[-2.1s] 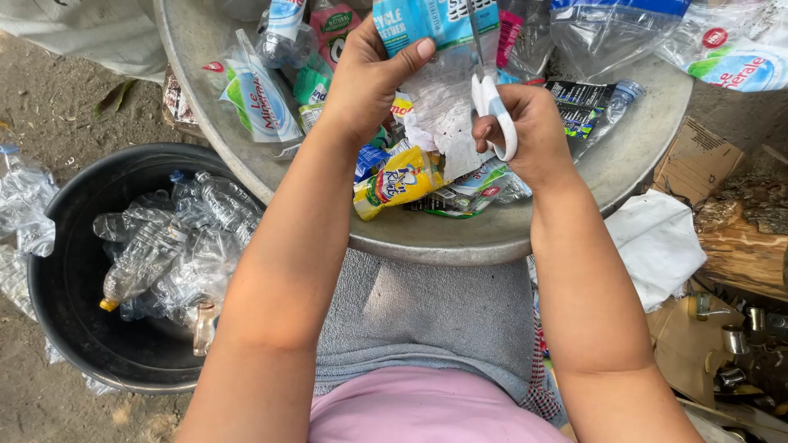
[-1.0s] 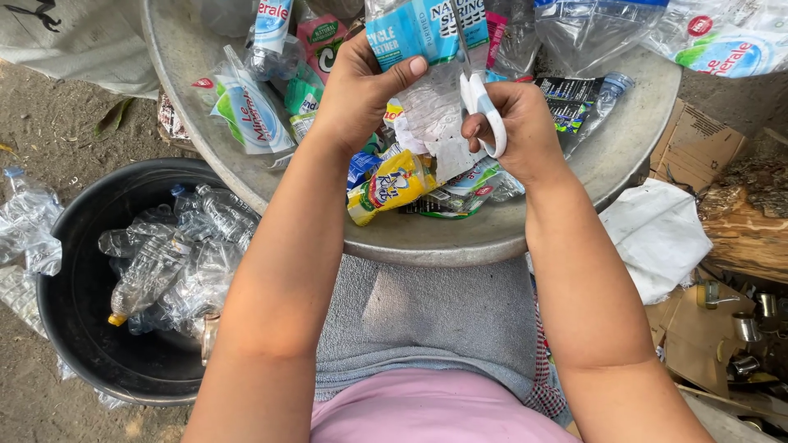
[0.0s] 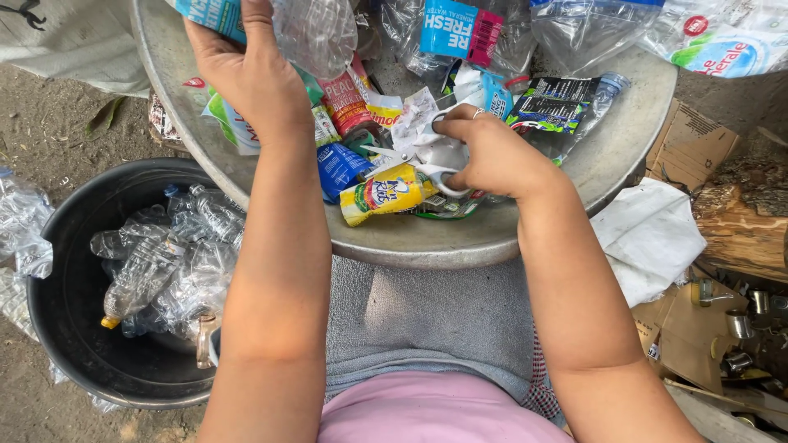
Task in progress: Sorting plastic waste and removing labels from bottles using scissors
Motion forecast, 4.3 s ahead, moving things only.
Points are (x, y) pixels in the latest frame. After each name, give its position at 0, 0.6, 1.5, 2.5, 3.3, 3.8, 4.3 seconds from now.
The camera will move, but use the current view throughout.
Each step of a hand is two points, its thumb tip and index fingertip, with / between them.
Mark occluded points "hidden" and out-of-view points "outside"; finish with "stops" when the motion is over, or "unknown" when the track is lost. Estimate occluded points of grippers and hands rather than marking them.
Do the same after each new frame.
white-handled scissors: (425, 167) (456, 176) stops
crushed clear water bottle: (289, 22) (422, 71) (471, 57) (411, 74) (444, 74) (424, 93) (394, 89)
light blue bottle label: (215, 12) (420, 37) (488, 50) (474, 37) (453, 80) (464, 125) (509, 108)
left hand: outside (409, 65)/(404, 47) (479, 155)/outside (401, 70)/(438, 54) (418, 75)/(420, 42) (427, 75)/(437, 60) (429, 68)/(464, 61)
right hand: (451, 184)/(436, 130) (442, 107)/(499, 55) (490, 96)/(525, 36) (571, 53)/(572, 38) (495, 84)/(505, 66) (490, 98)/(493, 62) (503, 80)/(514, 46)

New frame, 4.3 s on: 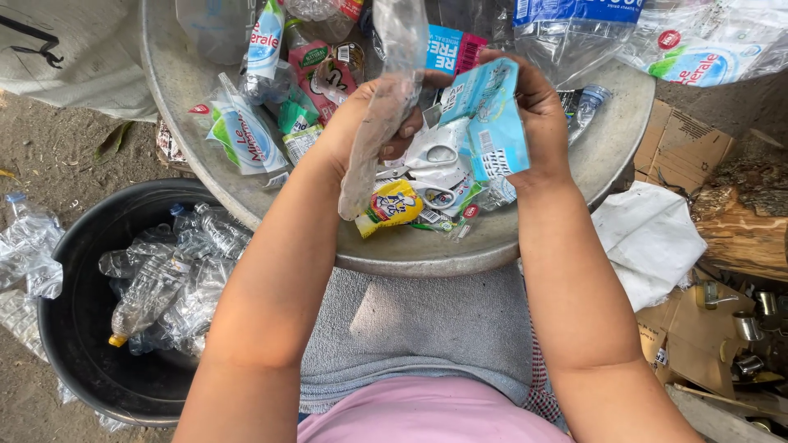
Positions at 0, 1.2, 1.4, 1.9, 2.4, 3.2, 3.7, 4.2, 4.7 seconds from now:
white-handled scissors: (426, 174) (426, 174) (426, 174) (426, 174) (426, 174) (430, 172) (437, 122) (517, 92) (447, 157)
crushed clear water bottle: (383, 105) (421, 49) (325, 116) (157, 320) (157, 320) hidden hidden hidden hidden
light blue bottle label: (490, 119) (465, 149) stops
pink C2 peach tea bottle: (324, 79) (324, 79) (324, 79) (324, 79) (324, 79) (347, 79) (353, 89) (351, 83) (323, 44)
left hand: (413, 84)/(447, 76) (392, 89)/(349, 12) (299, 198)/(202, 108) (84, 380)/outside (279, 207)/(248, 168) (368, 104)/(320, 101) (368, 92)/(341, 101) (340, 110)/(357, 88) (270, 31)/(317, 12)
right hand: (485, 92)/(492, 60) (432, 114)/(449, 50) (350, 205)/(361, 115) (249, 357)/(226, 288) (441, 249)/(417, 202) (454, 183)/(456, 160) (431, 178)/(457, 114) (484, 142)/(494, 85) (464, 197)/(440, 188)

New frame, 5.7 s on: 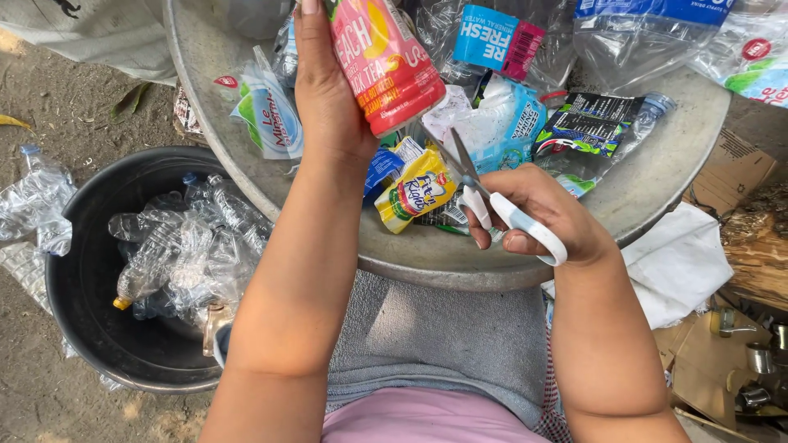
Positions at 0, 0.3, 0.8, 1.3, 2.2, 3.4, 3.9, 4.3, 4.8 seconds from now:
white-handled scissors: (483, 194) (471, 193) (472, 187) (477, 179) (486, 164) (442, 180) stops
pink C2 peach tea bottle: (379, 55) (377, 56) (374, 57) (396, 61) (360, 51) (415, 61) (426, 76) stops
left hand: (305, 19)/(333, 10) (302, 18)/outside (316, 14)/outside (372, 29)/outside (290, 26)/outside (394, 31)/(362, 15) (420, 27)/(391, 10) (422, 33)/(403, 14) (426, 48)/(427, 76)
right hand: (505, 250)/(478, 229) (487, 243)/(473, 229) (479, 234)/(481, 220) (492, 210)/(497, 226) (496, 208)/(487, 188) (463, 140)/(463, 123) (460, 148)/(459, 138) (456, 155)/(458, 142) (451, 159)/(456, 148)

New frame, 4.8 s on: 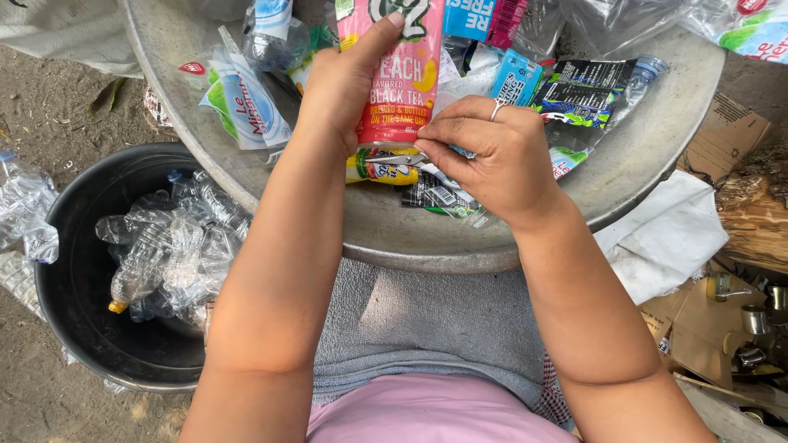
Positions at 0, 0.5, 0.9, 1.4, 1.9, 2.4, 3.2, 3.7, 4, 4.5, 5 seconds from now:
pink C2 peach tea bottle: (394, 59) (393, 63) (387, 59) (383, 43) (390, 32) (377, 19) (394, 30) (404, 35) (431, 41) (436, 39) (398, 20)
left hand: (387, 26)/(395, 56) (384, 29)/(398, 56) (369, 15)/(393, 38) (380, 17)/(380, 25) (387, 15)/(381, 22) (372, 7)/(371, 17) (404, 28)/(414, 31) (359, 18)/(388, 14) (404, 35)/outside (431, 73)/(451, 35) (419, 69)/(425, 14)
right hand: (420, 143)/(424, 132) (426, 142)/(424, 131) (435, 133)/(434, 115) (444, 120)/(444, 112) (463, 108)/(463, 97) (472, 95)/(477, 74) (526, 54)/(527, 55) (476, 114)/(489, 74) (476, 104)/(487, 86) (491, 99)/(499, 84) (437, 160)/(483, 77)

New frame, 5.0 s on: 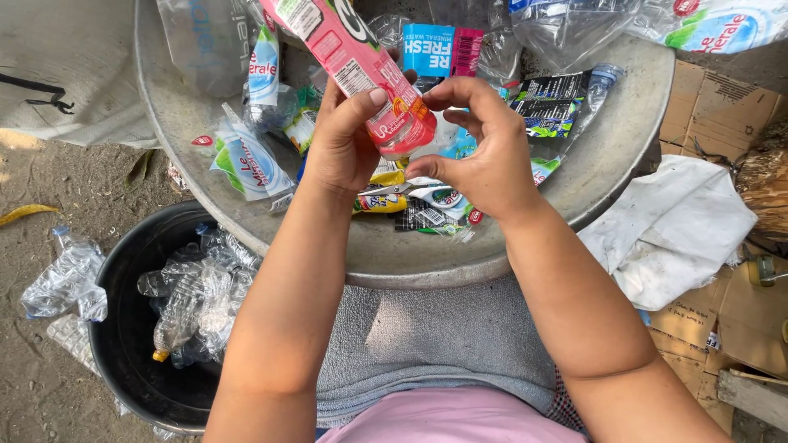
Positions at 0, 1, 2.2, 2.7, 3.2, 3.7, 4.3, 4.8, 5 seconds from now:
pink C2 peach tea bottle: (353, 64) (350, 65) (382, 62) (385, 71) (367, 53) (401, 68) (397, 76) (415, 83) (417, 82)
left hand: (376, 102)/(378, 54) (376, 123)/(380, 47) (373, 93)/(367, 44) (407, 96)/(400, 77) (369, 85)/(387, 74) (361, 79)/(376, 51) (387, 59)/(433, 83) (406, 99)/(435, 88) (407, 99)/(437, 96)
right hand: (403, 178)/(431, 100) (477, 100)/(480, 79) (444, 144)/(458, 83) (431, 131)/(429, 115) (465, 130)/(484, 73) (484, 103)/(493, 87) (432, 127)/(447, 117) (492, 95)/(498, 90) (495, 94)/(496, 93)

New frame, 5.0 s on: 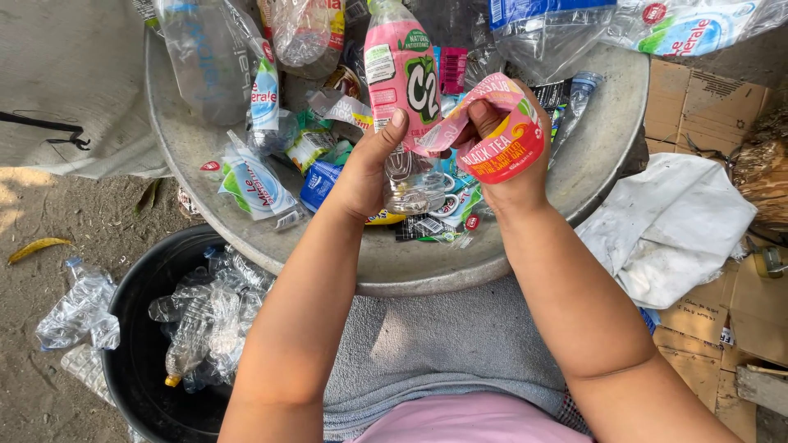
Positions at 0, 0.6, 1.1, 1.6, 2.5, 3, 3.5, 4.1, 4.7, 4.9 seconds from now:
pink C2 peach tea bottle: (404, 98) (381, 91) (394, 104) (388, 99) (413, 116) (390, 111) (399, 101) (404, 100) (430, 97) (432, 97)
left hand: (394, 115)/(425, 110) (413, 121)/(381, 80) (402, 125)/(409, 119) (390, 120)/(403, 117) (414, 177)/(423, 148) (384, 163)/(401, 139) (396, 129)/(398, 104) (405, 141)/(393, 102) (457, 162)/(375, 74) (464, 178)/(380, 76)
right hand: (476, 105)/(478, 104) (414, 154)/(424, 143) (417, 156)/(411, 154) (433, 139)/(426, 153) (423, 153)/(436, 171) (478, 130)/(485, 130) (403, 186)/(457, 65) (479, 105)/(464, 107) (440, 125)/(465, 119) (464, 118)/(475, 103)

